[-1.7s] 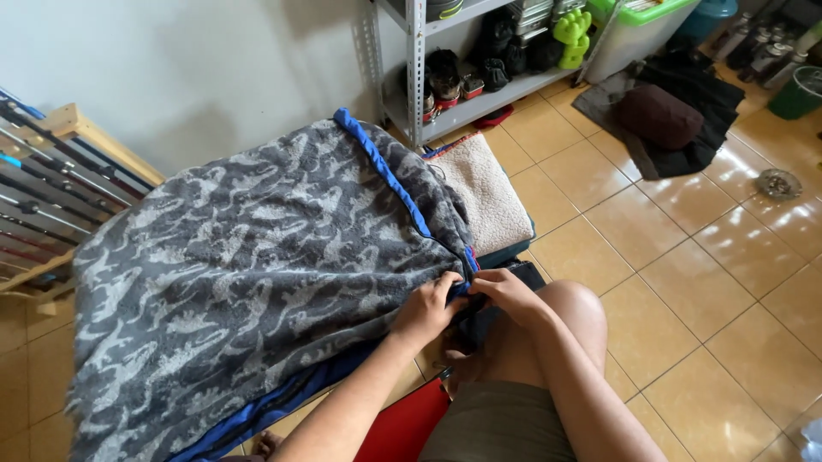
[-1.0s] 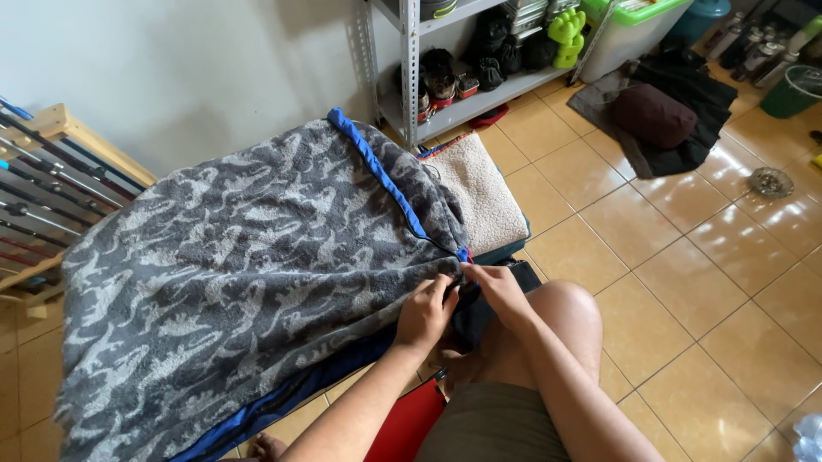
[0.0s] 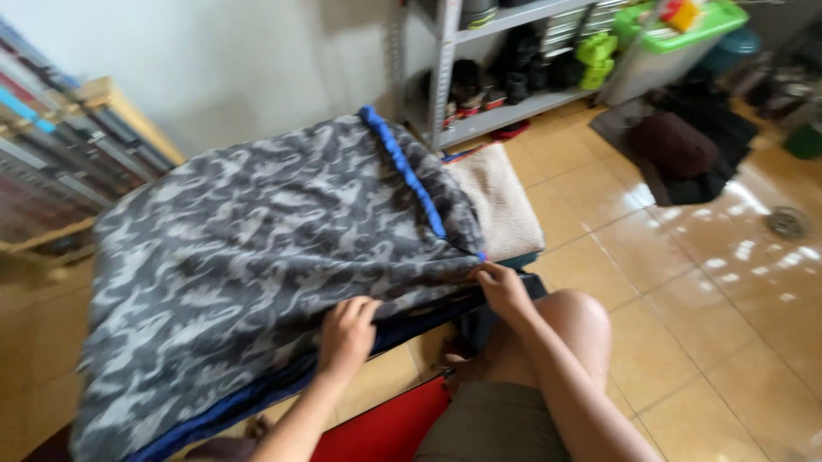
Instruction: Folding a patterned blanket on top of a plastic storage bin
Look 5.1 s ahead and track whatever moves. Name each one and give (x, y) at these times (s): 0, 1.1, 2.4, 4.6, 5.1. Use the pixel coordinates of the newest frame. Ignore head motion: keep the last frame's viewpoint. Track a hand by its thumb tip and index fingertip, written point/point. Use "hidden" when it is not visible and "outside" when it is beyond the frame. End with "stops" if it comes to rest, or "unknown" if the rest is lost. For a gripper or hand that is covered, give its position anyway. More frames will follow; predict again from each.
grey dinosaur-patterned blanket with blue trim: (270, 267) (290, 260) (292, 254) (340, 328) (307, 300)
left hand: (367, 327)/(378, 304) outside/(84, 453) (50, 445)/(76, 429) unknown
right hand: (476, 276)/(471, 277) (495, 251)/(488, 230) (511, 253)/(496, 243) (599, 299)/(598, 285) (381, 155)/(386, 146)

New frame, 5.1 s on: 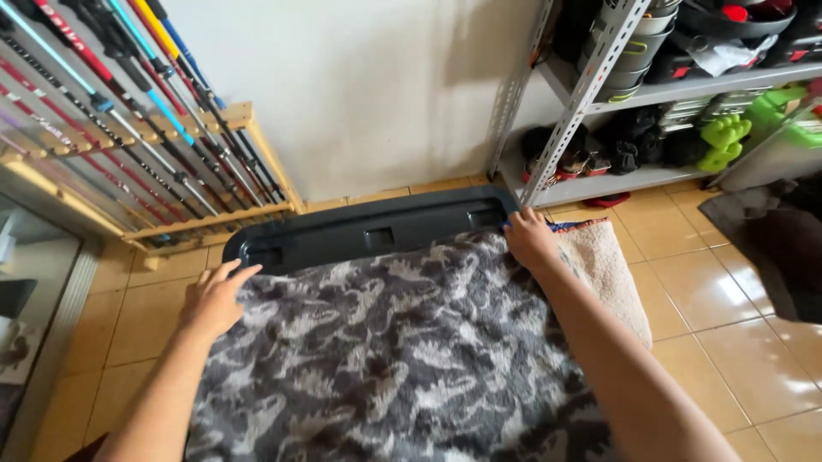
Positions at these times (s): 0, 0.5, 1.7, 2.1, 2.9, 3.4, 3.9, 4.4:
grey dinosaur-patterned blanket with blue trim: (405, 379) (396, 389) (400, 389) (397, 383) (406, 377) (365, 337) (372, 339) (385, 366)
left hand: (236, 306)/(259, 276) (227, 330)/(238, 313) (202, 303)/(193, 292) (212, 308)/(199, 308) (243, 308)/(214, 300) (192, 240)/(165, 240) (283, 282)/(265, 258) (323, 395)/(310, 358)
right hand: (505, 229)/(512, 220) (534, 234)/(541, 239) (555, 231)/(560, 235) (559, 244)/(562, 250) (528, 250)/(532, 228) (496, 187)/(517, 176) (493, 235)/(499, 212) (515, 346)/(513, 308)

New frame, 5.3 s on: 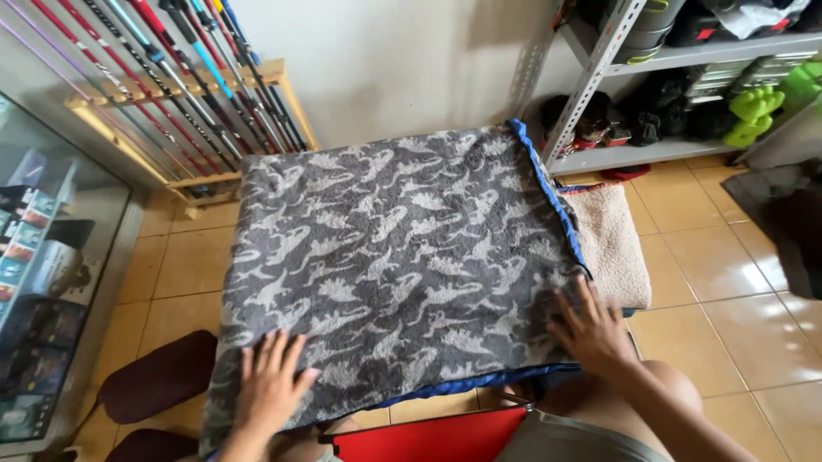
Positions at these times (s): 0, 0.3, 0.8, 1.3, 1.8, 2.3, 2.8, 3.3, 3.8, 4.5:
grey dinosaur-patterned blanket with blue trim: (398, 269) (401, 267) (400, 264) (401, 266) (405, 255) (403, 264) (401, 274) (405, 265) (404, 274) (397, 231)
left hand: (321, 371)/(310, 336) (429, 388)/(437, 351) (321, 397)/(360, 367) (322, 394)/(338, 379) (313, 358)/(323, 338) (266, 396)/(219, 385) (231, 419)/(228, 413) (175, 407)/(188, 364) (164, 410)/(186, 416) (220, 249)/(204, 239)
right hand: (548, 333)/(551, 292) (466, 400)/(445, 338) (573, 342)/(540, 317) (492, 406)/(479, 341) (500, 375)/(474, 332) (580, 321)/(612, 300) (596, 338)/(595, 339) (647, 340)/(630, 315) (657, 334)/(639, 338) (572, 213)/(584, 208)

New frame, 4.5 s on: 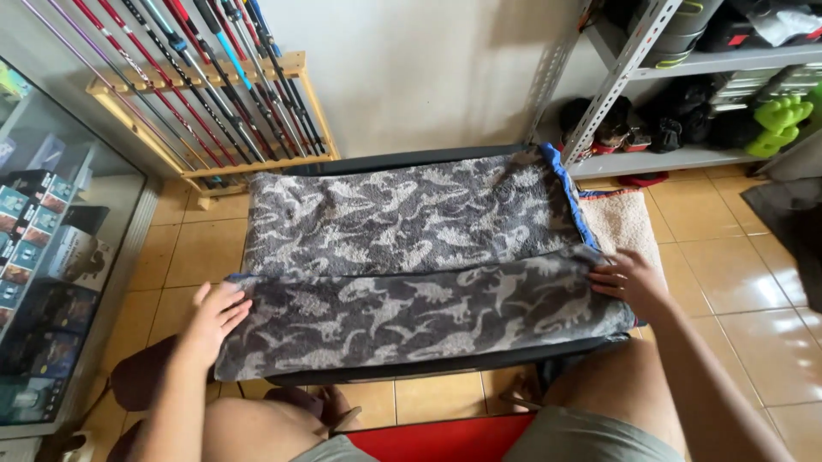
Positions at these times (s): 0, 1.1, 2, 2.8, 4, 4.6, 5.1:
left hand: (231, 290)/(215, 276) (419, 300)/(423, 276) (257, 317)/(229, 309) (237, 301)/(232, 318) (280, 317)/(262, 298) (285, 322)/(272, 301) (314, 327)/(305, 301)
right hand: (606, 257)/(617, 249) (434, 296)/(433, 268) (527, 284)/(532, 257) (301, 312)/(301, 296) (348, 322)/(333, 325) (400, 372)/(393, 358) (372, 333)/(366, 301)

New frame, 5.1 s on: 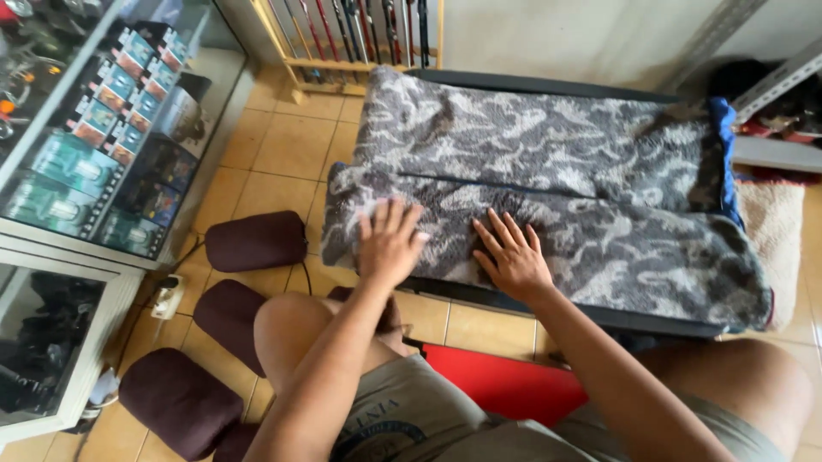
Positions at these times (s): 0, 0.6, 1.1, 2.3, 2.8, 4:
grey dinosaur-patterned blanket with blue trim: (539, 199) (539, 196) (530, 197) (527, 201) (529, 197) (514, 212)
left hand: (420, 235)/(415, 208) (408, 216)/(408, 186) (508, 235)/(507, 202) (462, 183)/(466, 180) (518, 206)/(517, 193) (404, 116)/(406, 112)
right hand: (475, 257)/(475, 224) (496, 256)/(497, 222) (542, 250)/(550, 218) (636, 213)/(641, 201) (566, 212)/(576, 208) (639, 147)/(650, 138)

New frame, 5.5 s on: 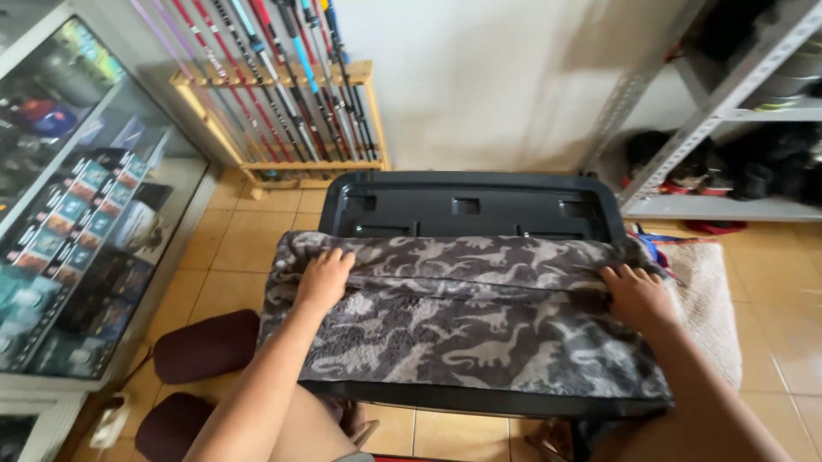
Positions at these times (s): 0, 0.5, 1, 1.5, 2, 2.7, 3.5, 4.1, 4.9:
left hand: (337, 271)/(349, 264) (436, 284)/(441, 254) (444, 265)/(443, 264) (319, 268)/(344, 255) (306, 284)/(321, 254) (293, 267)/(303, 257) (397, 306)/(407, 278) (333, 306)/(332, 270) (350, 332)/(338, 273)
right hand: (607, 300)/(604, 273) (476, 290)/(476, 254) (478, 276)/(471, 262) (603, 296)/(585, 256) (624, 306)/(616, 269) (640, 286)/(621, 264) (541, 326)/(538, 285) (461, 304)/(467, 268) (360, 348)/(361, 286)

